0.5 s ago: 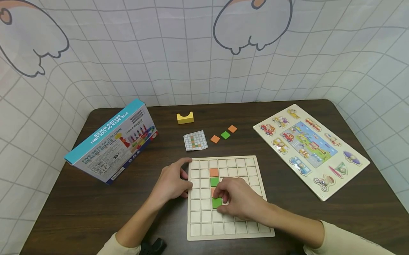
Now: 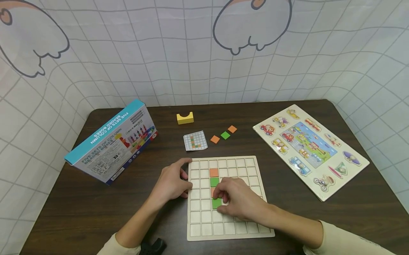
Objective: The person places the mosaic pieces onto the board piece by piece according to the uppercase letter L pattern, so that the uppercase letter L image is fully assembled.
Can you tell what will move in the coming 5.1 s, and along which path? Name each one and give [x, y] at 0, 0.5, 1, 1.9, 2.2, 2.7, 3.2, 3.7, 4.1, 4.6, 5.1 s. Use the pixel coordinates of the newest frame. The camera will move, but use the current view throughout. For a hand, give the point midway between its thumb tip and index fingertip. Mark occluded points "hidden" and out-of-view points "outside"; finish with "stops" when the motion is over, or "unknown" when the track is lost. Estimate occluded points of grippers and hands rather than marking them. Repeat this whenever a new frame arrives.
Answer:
right hand: [216, 201] [216, 201] [217, 190] [220, 150] [217, 143] [213, 139] [213, 140] [212, 141] [213, 140] [214, 141] [217, 143]

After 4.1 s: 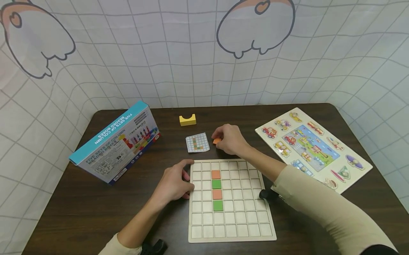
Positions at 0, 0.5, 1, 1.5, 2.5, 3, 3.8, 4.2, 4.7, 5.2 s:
orange square mosaic tile: [217, 142] [219, 143] [221, 145] [223, 149] [223, 170] [222, 183] [219, 204] [218, 211] [218, 216] [218, 217]
right hand: [215, 141] [216, 143] [219, 145] [221, 149] [220, 170] [219, 183] [216, 202] [216, 210] [216, 214] [216, 216]

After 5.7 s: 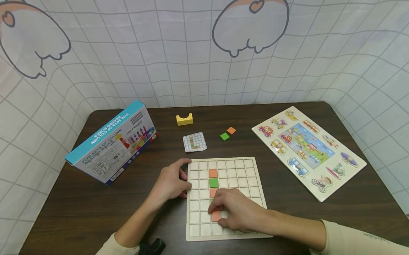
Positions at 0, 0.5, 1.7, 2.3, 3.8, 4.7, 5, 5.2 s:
right hand: [214, 215] [214, 210] [224, 169] [228, 146] [223, 137] [222, 138] stops

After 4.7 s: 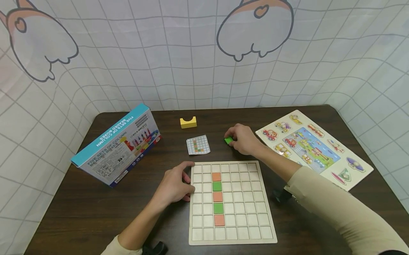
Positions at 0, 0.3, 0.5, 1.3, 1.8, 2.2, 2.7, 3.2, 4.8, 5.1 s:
green square mosaic tile: [229, 140] [230, 141] [232, 141] [237, 149] [236, 160] [235, 172] [234, 190] [232, 200] [231, 218] [231, 218]
right hand: [226, 141] [227, 141] [229, 142] [234, 149] [233, 160] [233, 172] [231, 189] [230, 200] [230, 215] [230, 215]

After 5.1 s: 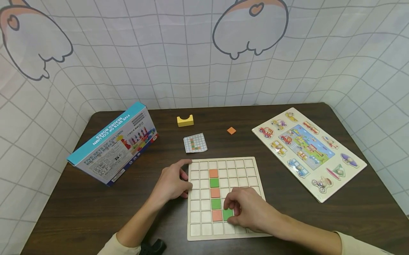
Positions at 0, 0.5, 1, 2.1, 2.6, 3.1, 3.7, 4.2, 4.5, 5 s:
right hand: [227, 212] [226, 204] [229, 188] [233, 148] [232, 136] [229, 132] [228, 132] [229, 132] [229, 132] [232, 135]

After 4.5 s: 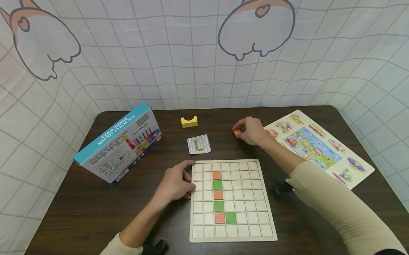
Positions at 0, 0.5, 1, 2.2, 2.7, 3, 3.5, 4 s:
orange square mosaic tile: [237, 132] [240, 137] [242, 142] [244, 174] [244, 186] [243, 196] [242, 208] hidden
right hand: [233, 133] [236, 136] [238, 142] [240, 173] [240, 185] [239, 194] [238, 206] unknown

